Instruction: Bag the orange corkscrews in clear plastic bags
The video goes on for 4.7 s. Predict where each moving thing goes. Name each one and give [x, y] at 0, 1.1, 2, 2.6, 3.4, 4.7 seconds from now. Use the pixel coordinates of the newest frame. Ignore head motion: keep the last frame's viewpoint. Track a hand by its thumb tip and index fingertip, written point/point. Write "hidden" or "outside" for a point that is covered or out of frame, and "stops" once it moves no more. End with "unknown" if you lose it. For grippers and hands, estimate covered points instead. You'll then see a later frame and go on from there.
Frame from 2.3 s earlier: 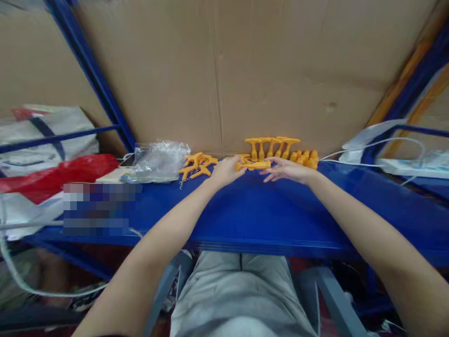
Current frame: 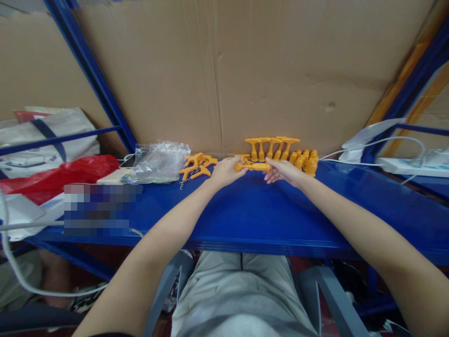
orange T-handle corkscrew: [201, 171] [201, 171] [201, 171] [218, 170] [229, 176] [241, 181]
left hand: [245, 169]/[242, 164] [243, 167]/[241, 153] [239, 171]/[239, 173] [216, 171]/[214, 168] [227, 174]/[233, 173] [239, 184]/[237, 183]
right hand: [263, 157]/[265, 171] [263, 161]/[264, 157] [263, 170]/[255, 162] [262, 173]/[255, 164] [263, 173]/[258, 164] [293, 165]/[296, 157]

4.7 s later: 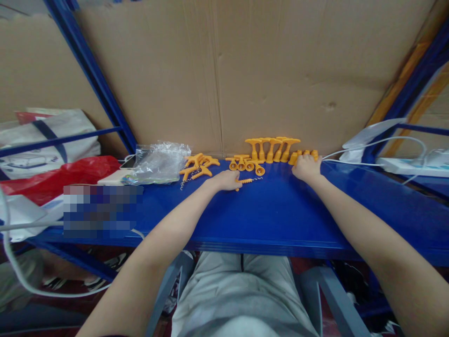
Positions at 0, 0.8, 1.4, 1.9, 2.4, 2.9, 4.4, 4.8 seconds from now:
orange T-handle corkscrew: [241, 182] [243, 174] [242, 166] [243, 167] [242, 165] [241, 165] [258, 149] [262, 163]
orange corkscrew sleeve: [297, 166] [270, 169] [261, 166] [262, 166] [263, 165] [258, 165] [274, 152] [268, 169]
left hand: [240, 184]/[237, 184] [241, 178]/[238, 175] [239, 171]/[241, 163] [239, 171]/[240, 163] [244, 168]/[240, 161] [242, 167]/[238, 162] [237, 168]/[237, 153] [217, 176]/[221, 172]
right hand: [294, 165]/[297, 157] [271, 171]/[267, 167] [261, 170]/[254, 163] [262, 170]/[261, 161] [265, 153]/[263, 172] [262, 163]/[262, 168] [271, 157]/[274, 148] [268, 171]/[263, 164]

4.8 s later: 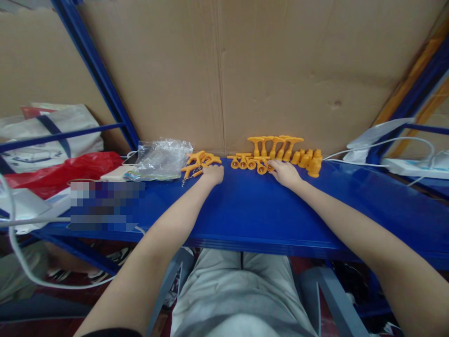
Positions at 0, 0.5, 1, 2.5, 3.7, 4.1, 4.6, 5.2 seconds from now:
orange T-handle corkscrew: [197, 157] [197, 157] [203, 164] [240, 174] [244, 169] [244, 168] stops
orange corkscrew sleeve: [314, 168] [314, 168] [311, 164] [285, 168] [274, 164] [273, 164] [266, 165] [266, 164]
orange T-handle corkscrew: [189, 169] [189, 169] [192, 176] [207, 178] stops
left hand: [219, 174]/[223, 170] [211, 174]/[215, 170] [220, 165]/[226, 163] [230, 167]/[235, 168] [239, 174]/[240, 168] [238, 172]/[238, 170] [246, 168]/[243, 165] [247, 167]/[242, 166]
right hand: [270, 170]/[265, 163] [267, 174]/[265, 161] [300, 161]/[303, 153] [281, 170]/[284, 171] [277, 167]/[271, 162] [273, 168]/[267, 162] [264, 168]/[261, 162] [264, 169]/[263, 161]

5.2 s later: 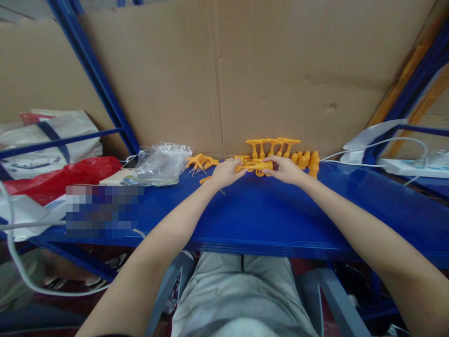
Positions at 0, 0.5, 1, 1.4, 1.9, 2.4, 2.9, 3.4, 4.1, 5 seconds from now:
right hand: [262, 171]/[261, 163] [263, 168]/[263, 164] [267, 155]/[266, 172] [266, 160]/[266, 176] [263, 163]/[265, 167] [265, 158]/[260, 169] [268, 153]/[267, 174] [263, 158]/[269, 169] [265, 165]/[268, 163] [268, 157]/[269, 169]

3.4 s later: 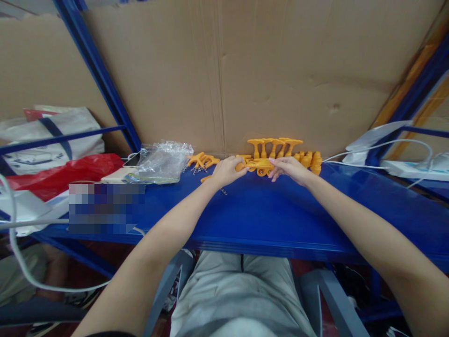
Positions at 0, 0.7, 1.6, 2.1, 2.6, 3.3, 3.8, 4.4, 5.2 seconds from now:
orange T-handle corkscrew: [245, 165] [245, 165] [249, 169] [248, 168] [249, 168] [249, 168] [248, 168] [248, 169] [265, 156]
orange corkscrew sleeve: [264, 164] [263, 163] [268, 167] [266, 164] [268, 166] [268, 168] [268, 165] [267, 167] [279, 158]
left hand: [246, 168]/[242, 165] [246, 167]/[242, 167] [253, 170]/[249, 171] [255, 168]/[248, 172] [256, 169]/[249, 172] [253, 170]/[249, 167] [254, 169]/[248, 173] [256, 171]/[249, 174] [222, 175]/[226, 170]
right hand: [264, 158]/[271, 168] [266, 165]/[270, 163] [270, 157]/[271, 169] [270, 157]/[269, 160] [275, 153]/[269, 163] [270, 151]/[268, 169] [270, 148]/[272, 167] [270, 157]/[270, 167] [278, 157]/[284, 155]

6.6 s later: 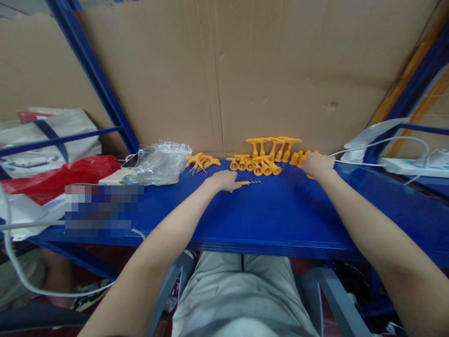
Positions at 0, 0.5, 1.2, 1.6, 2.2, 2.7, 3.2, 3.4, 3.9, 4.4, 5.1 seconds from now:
orange T-handle corkscrew: [241, 183] [243, 182] [244, 172] [244, 169] [243, 168] stops
orange corkscrew sleeve: [311, 172] [285, 168] [276, 164] [264, 169] stops
left hand: [241, 185]/[235, 187] [241, 184]/[237, 185] [243, 174]/[242, 173] [245, 172]/[243, 170] [246, 170]/[245, 165] stops
right hand: [303, 160]/[305, 157] [280, 172]/[283, 161] [281, 166]/[278, 162] [266, 171]/[259, 165] [261, 171]/[253, 164] [266, 172]/[260, 161] [263, 166]/[264, 163] [263, 169]/[264, 161] [265, 153]/[268, 169] [267, 159]/[260, 169] [270, 151]/[265, 173]

